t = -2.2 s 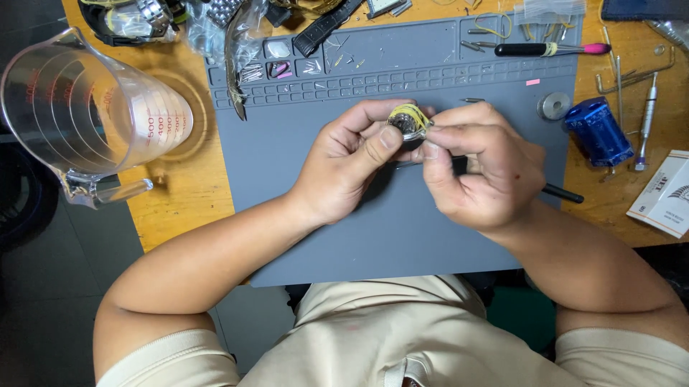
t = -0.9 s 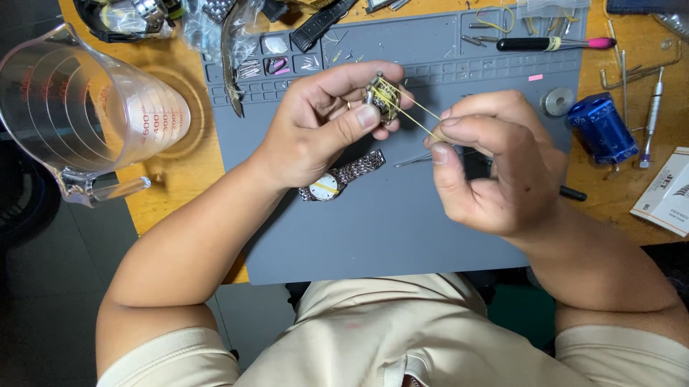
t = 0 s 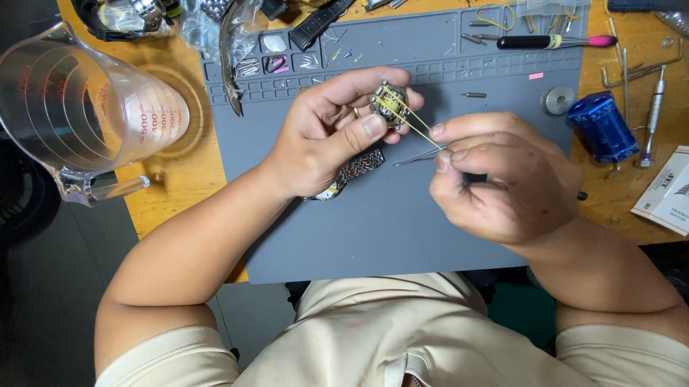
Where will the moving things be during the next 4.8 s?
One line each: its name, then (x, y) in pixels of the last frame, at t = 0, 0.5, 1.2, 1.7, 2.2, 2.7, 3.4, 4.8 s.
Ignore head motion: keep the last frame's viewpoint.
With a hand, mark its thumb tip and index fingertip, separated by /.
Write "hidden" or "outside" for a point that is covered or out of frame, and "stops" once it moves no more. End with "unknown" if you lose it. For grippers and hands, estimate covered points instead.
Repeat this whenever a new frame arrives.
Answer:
steel watch with rolled-up bracelet: (390, 105) (390, 105) (400, 119) (406, 128) (400, 135) (398, 135) (401, 121) (392, 111)
yellow rubber band: (409, 118) (410, 118) (403, 119) (407, 128) (402, 135) (401, 134) (408, 124) (410, 115)
left hand: (379, 126)/(403, 77) (382, 126)/(401, 76) (392, 142)/(406, 91) (398, 154)/(410, 103) (404, 156)/(408, 112) (405, 149)/(410, 119) (409, 142)/(411, 101) (407, 126)/(399, 95)
right hand: (444, 146)/(459, 161) (463, 136)/(491, 133) (440, 120)/(445, 99) (435, 128)/(434, 102) (433, 128)/(427, 99) (426, 122)/(426, 90) (455, 109)/(452, 85) (471, 115)/(486, 85)

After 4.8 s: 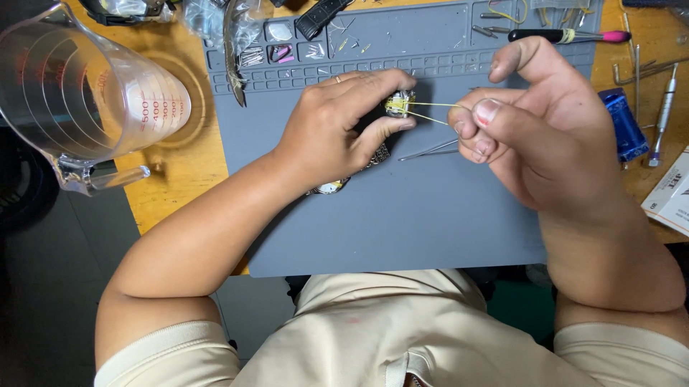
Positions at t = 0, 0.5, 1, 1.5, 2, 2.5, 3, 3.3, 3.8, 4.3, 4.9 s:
steel watch with rolled-up bracelet: (399, 104) (398, 98) (396, 99) (393, 90) (392, 94) (397, 94) (395, 86) (393, 87) (390, 87) (401, 111) (398, 127)
yellow rubber band: (418, 109) (416, 104) (416, 104) (413, 92) (411, 96) (409, 94) (407, 83) (404, 83) (395, 78) (409, 103) (406, 120)
left hand: (414, 120)/(408, 88) (412, 114)/(405, 83) (412, 114)/(404, 82) (409, 109)/(400, 72) (406, 111)/(401, 72) (400, 111)/(411, 75) (386, 93)/(408, 70) (380, 84)/(406, 69) (374, 83)/(399, 74) (406, 123)/(416, 103) (401, 141)/(410, 115)
right hand: (481, 110)/(498, 79) (485, 112)/(501, 76) (498, 104)/(507, 62) (502, 87)/(510, 56) (501, 88)/(506, 55) (453, 96)/(461, 66) (451, 103)/(469, 79) (432, 118)/(443, 108) (388, 120)/(402, 125) (422, 132)/(439, 150) (425, 142)/(428, 150)

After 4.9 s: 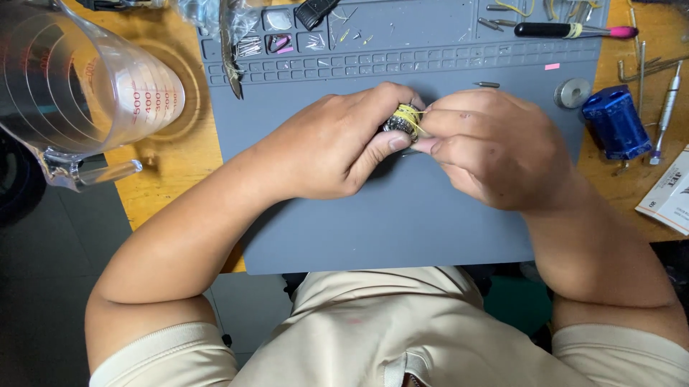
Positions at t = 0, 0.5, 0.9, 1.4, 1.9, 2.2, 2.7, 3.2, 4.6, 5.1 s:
steel watch with rolled-up bracelet: (402, 123) (404, 112) (404, 112) (391, 108) (399, 101) (400, 120) (403, 111) (396, 113) (405, 133) (401, 122)
yellow rubber band: (410, 116) (412, 105) (412, 104) (397, 101) (402, 95) (404, 116) (413, 105) (403, 105) (414, 127) (416, 122)
left hand: (405, 137)/(414, 111) (403, 124)/(423, 106) (402, 123)/(426, 105) (385, 114)/(416, 108) (390, 109)/(417, 80) (401, 133)/(421, 108) (407, 127)/(421, 94) (399, 126)/(412, 97) (408, 148)/(423, 126) (404, 131)/(413, 114)
right hand: (429, 139)/(432, 147) (426, 120)/(448, 146) (429, 122)/(457, 147) (421, 116)/(444, 148) (412, 109)/(448, 129) (418, 125)/(442, 141) (427, 111)/(466, 131) (417, 122)/(461, 155) (432, 136)/(475, 114) (430, 120)/(489, 108)

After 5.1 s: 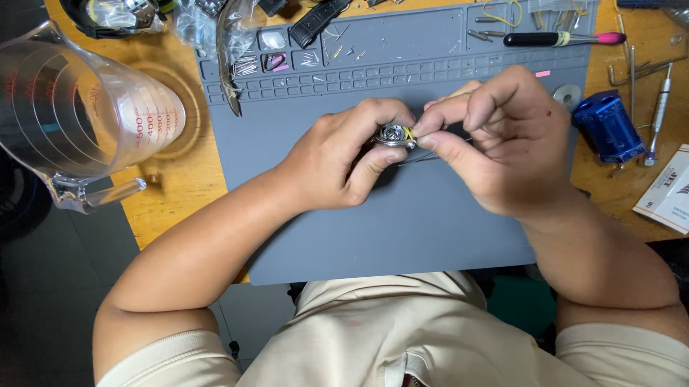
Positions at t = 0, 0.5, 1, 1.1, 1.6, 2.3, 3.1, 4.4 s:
steel watch with rolled-up bracelet: (394, 135) (389, 127) (400, 145) (401, 155) (406, 146) (406, 149) (405, 165) (392, 168)
yellow rubber band: (409, 135) (402, 125) (413, 144) (413, 155) (419, 145) (420, 147) (417, 168) (400, 172)
black pen-shaped spring bar tool: (549, 195) (549, 195) (538, 177) (534, 166) (481, 141) (470, 144) (465, 158) (441, 166)
left hand: (397, 145)/(406, 127) (392, 140)/(397, 117) (400, 157)/(412, 138) (401, 165)/(415, 151) (407, 159)/(420, 143) (411, 162)/(421, 142) (406, 177)/(419, 162) (386, 165)/(408, 171)
right hand: (423, 132)/(478, 121) (606, 102)/(594, 90) (533, 186)/(533, 167) (536, 177)/(526, 158) (517, 146)/(492, 131) (506, 153)/(479, 138) (494, 154)/(468, 148) (448, 167)/(435, 160)

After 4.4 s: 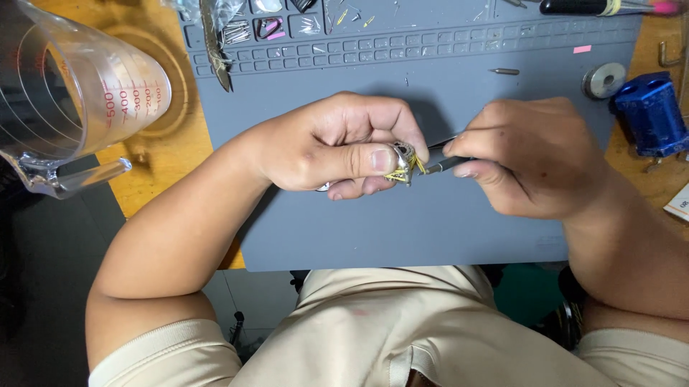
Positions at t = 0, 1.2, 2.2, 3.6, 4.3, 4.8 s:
steel watch with rolled-up bracelet: (401, 161) (408, 138) (410, 126) (409, 87) (379, 97) (238, 77)
yellow rubber band: (410, 167) (426, 146) (425, 135) (420, 82) (383, 92) (245, 73)
black pen-shaped spring bar tool: (458, 160) (460, 158) (457, 148) (502, 125) (521, 114) (525, 117)
left hand: (393, 159)/(419, 164) (414, 152)/(419, 130) (416, 138)/(415, 121) (400, 108)/(415, 65) (384, 110)/(385, 69) (251, 84)/(230, 71)
right hand: (465, 161)/(450, 151) (522, 144)/(480, 152) (528, 149)/(480, 143) (501, 123)/(497, 113) (482, 119)/(484, 95) (455, 133)/(449, 115)

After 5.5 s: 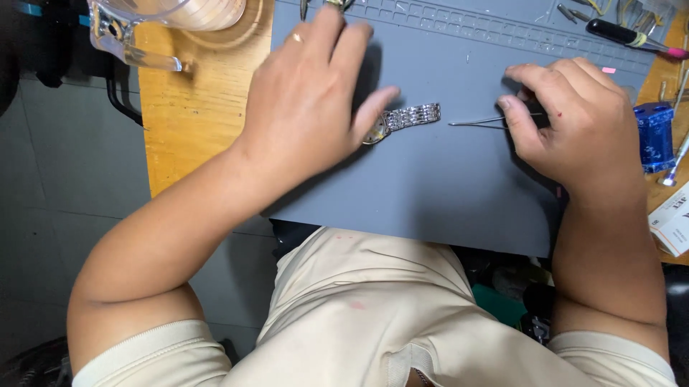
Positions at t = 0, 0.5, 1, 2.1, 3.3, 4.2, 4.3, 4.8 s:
steel watch with rolled-up bracelet: (336, 3) outside hidden outside outside hidden hidden hidden
white-dial watch with steel bracelet: (388, 124) (388, 124) (388, 124) (414, 110) (444, 118) (427, 104) (430, 107) (442, 110)
small metal tool bit: (548, 67) (548, 67) (548, 67) (548, 67) (547, 70) (515, 74) (511, 74) (489, 77)
left hand: (392, 93)/(357, 46) outside outside (461, 98)/(461, 94) (463, 74)/(490, 45) (453, 73)/(481, 33) (453, 74)/(472, 58) (475, 61)/(465, 54)
right hand: (510, 91)/(513, 80) (523, 95)/(521, 82) outside/(671, 313) outside (566, 75)/(568, 73) (496, 99)/(510, 71) (475, 123)/(501, 72) (461, 119)/(488, 63)

